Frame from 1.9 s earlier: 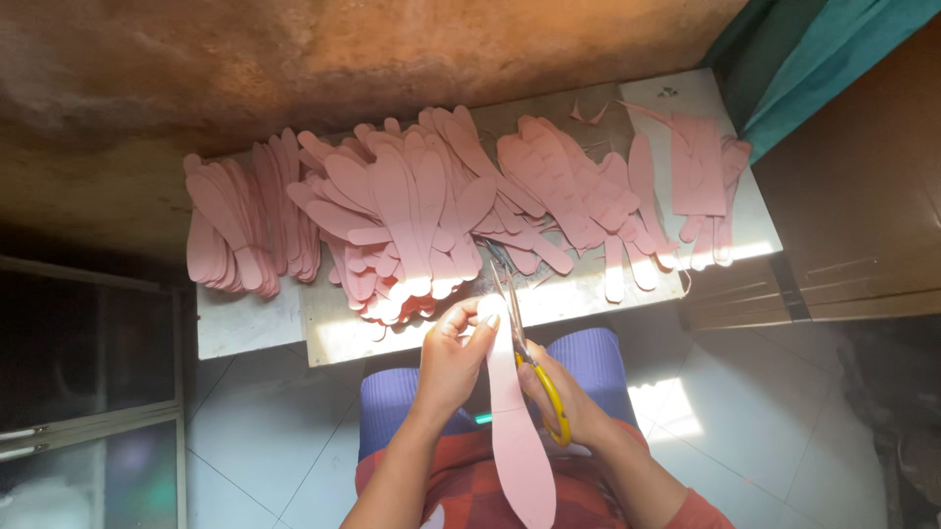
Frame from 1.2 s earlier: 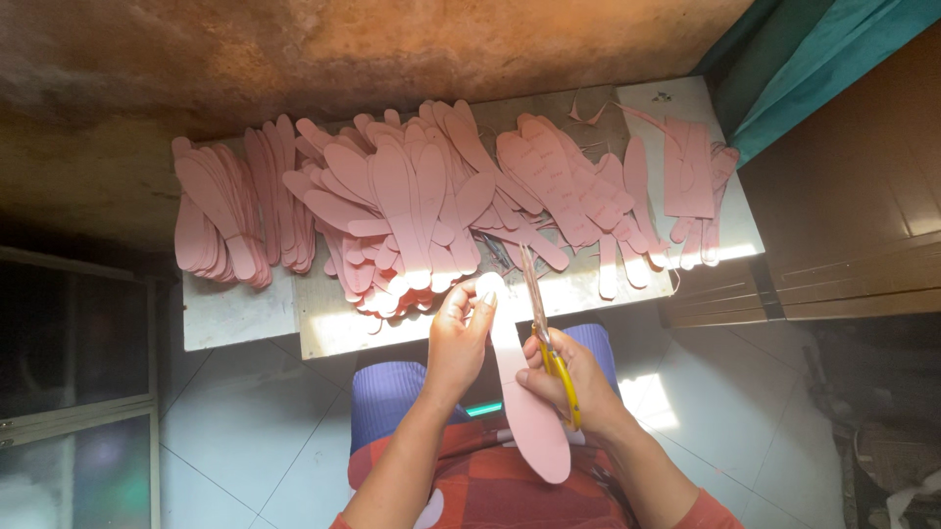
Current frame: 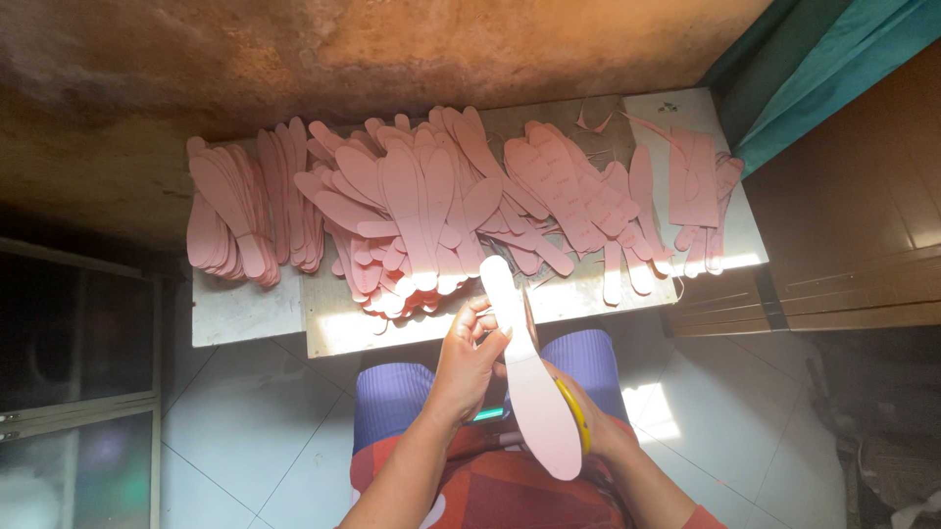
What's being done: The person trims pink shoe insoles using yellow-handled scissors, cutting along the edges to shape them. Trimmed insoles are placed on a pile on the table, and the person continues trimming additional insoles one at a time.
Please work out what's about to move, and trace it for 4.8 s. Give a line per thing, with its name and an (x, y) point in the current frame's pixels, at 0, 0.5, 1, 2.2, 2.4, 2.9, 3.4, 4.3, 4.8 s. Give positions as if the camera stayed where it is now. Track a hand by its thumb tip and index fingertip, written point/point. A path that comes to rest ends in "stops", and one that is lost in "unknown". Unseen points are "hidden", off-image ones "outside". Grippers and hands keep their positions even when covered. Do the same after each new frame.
yellow-handled scissors: (537, 347) (534, 322) (535, 324) (537, 354) (537, 354) (533, 341) (540, 348) stops
pink shoe insole: (529, 370) (537, 364) (538, 369) (539, 403) (537, 405) (540, 401) (546, 413) (546, 418) (547, 424)
right hand: (526, 412)/(506, 359) (525, 389)/(506, 359) (523, 387)/(505, 358) (524, 394)/(504, 355) (524, 394)/(504, 354) (521, 385)/(504, 355) (525, 384)/(507, 351) (527, 387)/(513, 355) (524, 389)/(518, 335)

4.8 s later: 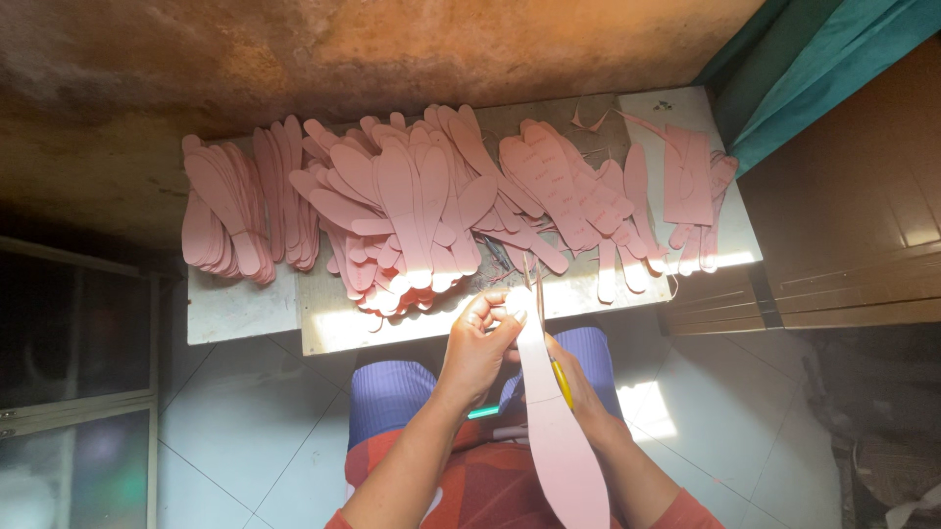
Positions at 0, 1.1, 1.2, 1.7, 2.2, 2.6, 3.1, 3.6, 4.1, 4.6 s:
yellow-handled scissors: (544, 336) (538, 333) (538, 333) (539, 332) (546, 324) (546, 325) (551, 320) (545, 322) (549, 325) (546, 316)
pink shoe insole: (548, 410) (530, 404) (530, 404) (512, 402) (527, 398) (504, 393) (515, 393) (482, 389) (488, 390) (454, 371)
left hand: (522, 316)/(518, 298) (517, 307)/(515, 294) (517, 307)/(515, 294) (514, 302)/(517, 293) (526, 299)/(522, 294) (524, 297)/(526, 289) (531, 296)/(531, 288) (522, 299)/(525, 295) (529, 301)/(527, 296) (505, 277)/(518, 272)
right hand: (526, 376)/(521, 326) (529, 349)/(510, 337) (533, 350)/(503, 337) (534, 349)/(513, 349) (548, 337)/(516, 320) (551, 335)/(528, 354) (554, 325)/(527, 345) (551, 333)/(526, 348) (557, 334)/(527, 353) (557, 321)/(532, 350)

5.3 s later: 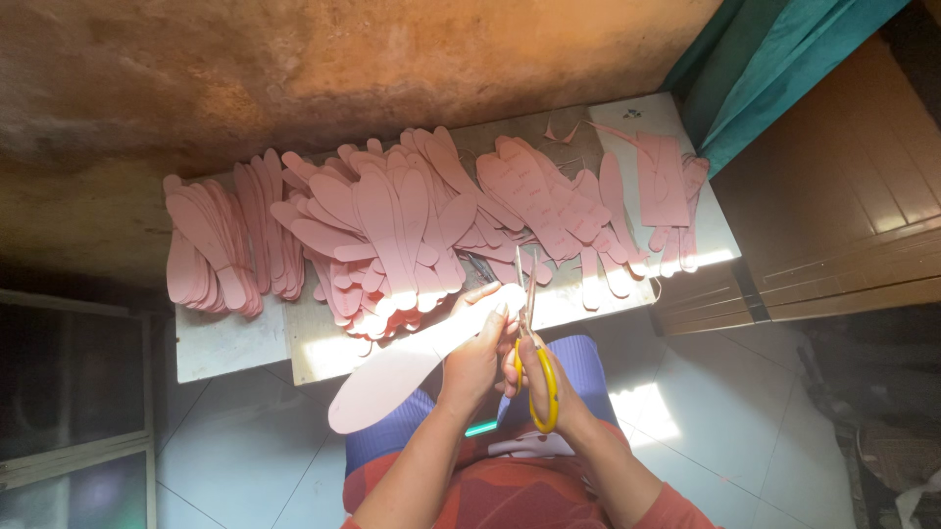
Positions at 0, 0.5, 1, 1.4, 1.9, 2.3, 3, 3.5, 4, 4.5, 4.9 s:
pink shoe insole: (421, 357) (422, 360) (410, 340) (410, 342) (409, 330) (412, 333) (407, 313) (409, 308) (409, 298) (411, 275) (398, 259)
left hand: (500, 306)/(496, 288) (507, 306)/(519, 320) (493, 309)/(493, 291) (497, 315)/(497, 296) (495, 308)/(497, 296) (513, 306)/(520, 330) (510, 311)/(514, 318) (513, 308)/(516, 318) (510, 312)/(510, 324) (503, 307)/(503, 314) (492, 307)/(496, 310)
right hand: (524, 333)/(497, 341) (533, 334)/(501, 351) (534, 347)/(511, 372) (534, 342)/(509, 362) (536, 349)/(515, 371) (532, 346)/(504, 350) (535, 347)/(510, 354) (536, 348)/(520, 365) (534, 352)/(523, 369) (530, 356)/(530, 377) (527, 358)/(517, 361)

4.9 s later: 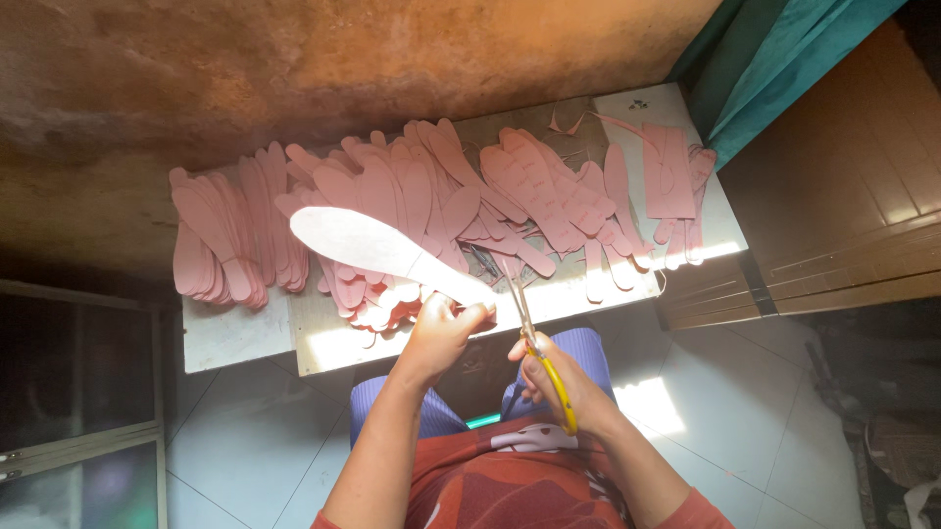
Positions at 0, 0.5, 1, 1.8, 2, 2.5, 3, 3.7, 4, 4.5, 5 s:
yellow-handled scissors: (529, 336) (526, 345) (525, 346) (527, 347) (529, 339) (564, 304) (591, 258) (587, 218) (590, 328) (556, 330) (562, 307)
pink shoe insole: (394, 254) (439, 224) (440, 225) (443, 227) (448, 213) (497, 265) (388, 205) stops
pink shoe insole: hidden hidden hidden hidden hidden hidden hidden hidden (472, 255) (419, 298) (426, 328)
left hand: (490, 304)/(494, 307) (498, 308)/(491, 286) (497, 311)/(490, 285) (497, 312)/(492, 285) (492, 301)/(491, 282) (518, 346)/(516, 333) (386, 268)/(327, 234) (488, 344)/(481, 319) (526, 296)/(519, 278) (494, 302)/(484, 274) (488, 320)/(485, 304)
right hand: (526, 357)/(516, 360) (527, 366)/(517, 378) (526, 370)/(519, 380) (525, 367)/(528, 384) (527, 357)/(528, 376) (527, 329)/(544, 323) (551, 274)/(581, 272) (575, 219)/(596, 202) (566, 296)/(586, 300) (549, 354)/(528, 345) (536, 324)/(533, 316)

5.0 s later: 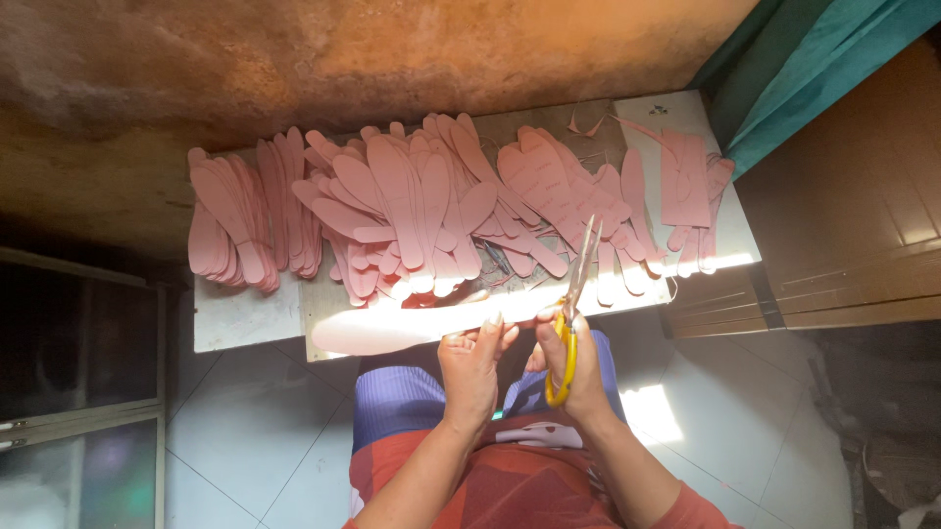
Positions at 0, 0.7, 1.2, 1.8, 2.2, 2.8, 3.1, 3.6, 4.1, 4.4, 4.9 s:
yellow-handled scissors: (569, 310) (569, 307) (540, 343) (536, 342) (536, 340) (542, 341) (547, 340) (551, 342) (552, 349) (554, 345) (560, 348)
pink shoe insole: (434, 323) (488, 394) (497, 393) (495, 406) (497, 403) (490, 404) (494, 407) (480, 412) (471, 411) stops
left hand: (495, 319)/(493, 303) (513, 323)/(510, 300) (513, 310)/(511, 291) (509, 318)/(507, 297) (510, 315)/(509, 298) (512, 316)/(513, 302) (520, 318)/(519, 304) (518, 325)/(518, 309) (520, 329)/(520, 315) (523, 330)/(507, 300) (521, 331)/(492, 319)
right hand: (542, 325)/(540, 318) (549, 317)/(545, 315) (533, 359)/(526, 369) (530, 357)/(521, 363) (531, 351)/(529, 368) (534, 355)/(535, 370) (546, 356)/(535, 367) (547, 365)/(549, 380) (546, 368)/(554, 383) (551, 366)/(554, 376) (556, 369)/(573, 382)

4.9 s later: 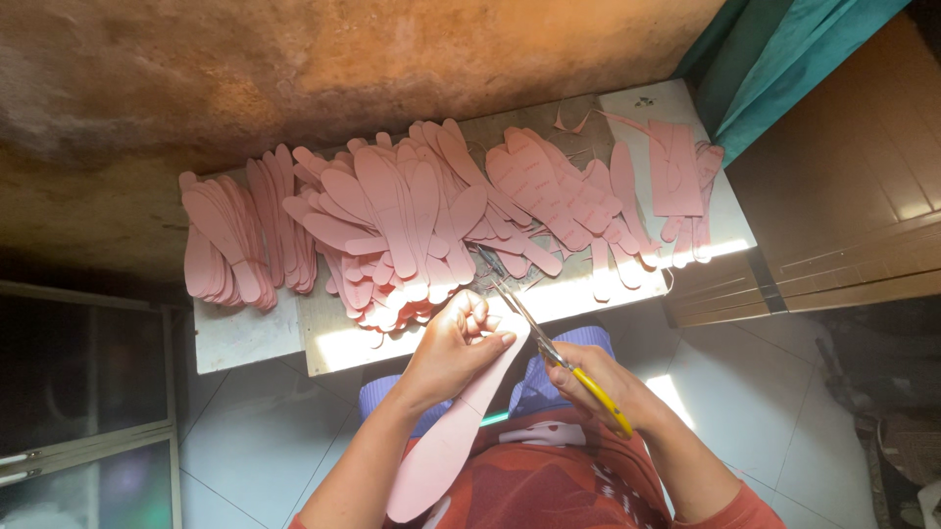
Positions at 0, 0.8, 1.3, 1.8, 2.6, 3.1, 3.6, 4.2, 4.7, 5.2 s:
yellow-handled scissors: (551, 351) (568, 333) (544, 318) (537, 278) (530, 346) (531, 347) (529, 337) (561, 242) (566, 244) (694, 236)
pink shoe insole: (462, 417) (466, 329) (478, 306) (492, 375) (515, 380) (513, 382) (495, 365) (398, 215) stops
left hand: (510, 337)/(481, 326) (438, 256)/(428, 237) (410, 259)/(392, 247) (510, 368)/(502, 355) (496, 331)/(486, 299) (498, 332)/(490, 303) (478, 315)/(469, 287) (440, 289)/(384, 253) (473, 311)/(442, 262) (480, 312)/(442, 262)
right hand: (548, 372)/(567, 384) (555, 354)/(577, 366) (528, 361)/(537, 345) (517, 316)/(527, 297) (524, 364)/(514, 342) (529, 363)/(523, 372) (522, 355)/(525, 370) (538, 253)/(566, 233) (546, 253)/(570, 231) (627, 240)/(665, 233)

